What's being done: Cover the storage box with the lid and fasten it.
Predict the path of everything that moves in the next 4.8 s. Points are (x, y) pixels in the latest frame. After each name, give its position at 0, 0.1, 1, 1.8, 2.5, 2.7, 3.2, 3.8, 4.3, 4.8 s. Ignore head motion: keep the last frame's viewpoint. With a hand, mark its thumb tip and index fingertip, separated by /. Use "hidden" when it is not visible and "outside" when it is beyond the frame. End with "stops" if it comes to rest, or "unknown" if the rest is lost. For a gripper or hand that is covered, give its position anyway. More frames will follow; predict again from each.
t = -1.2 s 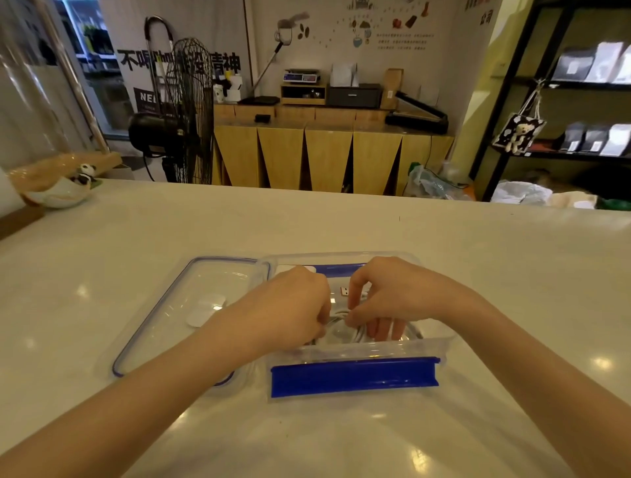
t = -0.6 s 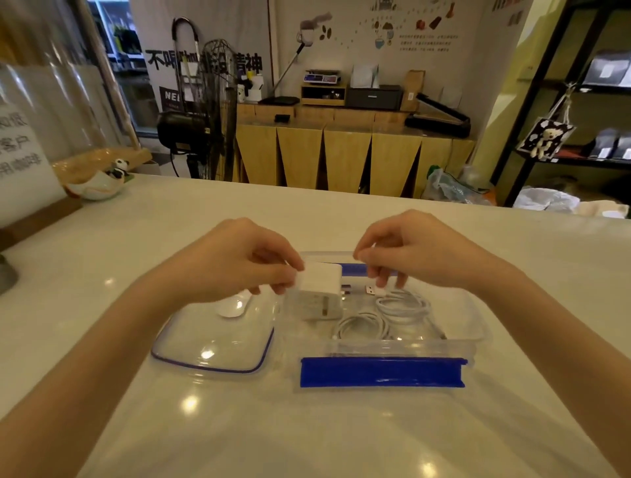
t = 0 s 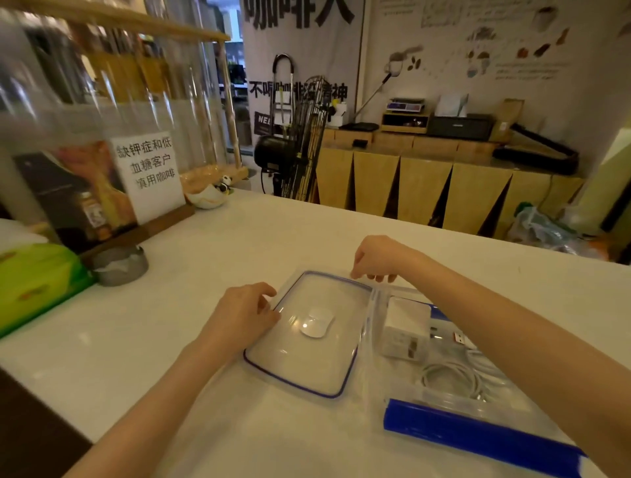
clear lid with blue rim: (312, 331) (312, 332) (468, 221) (486, 342) (476, 349) (476, 350) (476, 351) (474, 351) (475, 348) (462, 346)
clear storage box with blue latches: (463, 379) (463, 379) (463, 379) (463, 379) (463, 379) (463, 379) (465, 396) (466, 392) (473, 386) (460, 376)
left hand: (278, 307)/(277, 287) (274, 305)/(276, 288) (430, 239)/(444, 224) (469, 409)/(471, 361) (452, 415)/(460, 357) (450, 449)/(454, 367) (442, 438)/(455, 365) (446, 400)/(457, 364) (473, 348)/(474, 345) (441, 283)/(431, 290)
right hand: (350, 274)/(357, 271) (356, 282)/(358, 276) (541, 219)/(524, 203) (576, 327)/(561, 308) (574, 343)/(563, 322) (526, 412)/(511, 356) (501, 456)/(479, 386) (509, 425)/(482, 384) (509, 350)/(491, 341) (480, 290)/(468, 294)

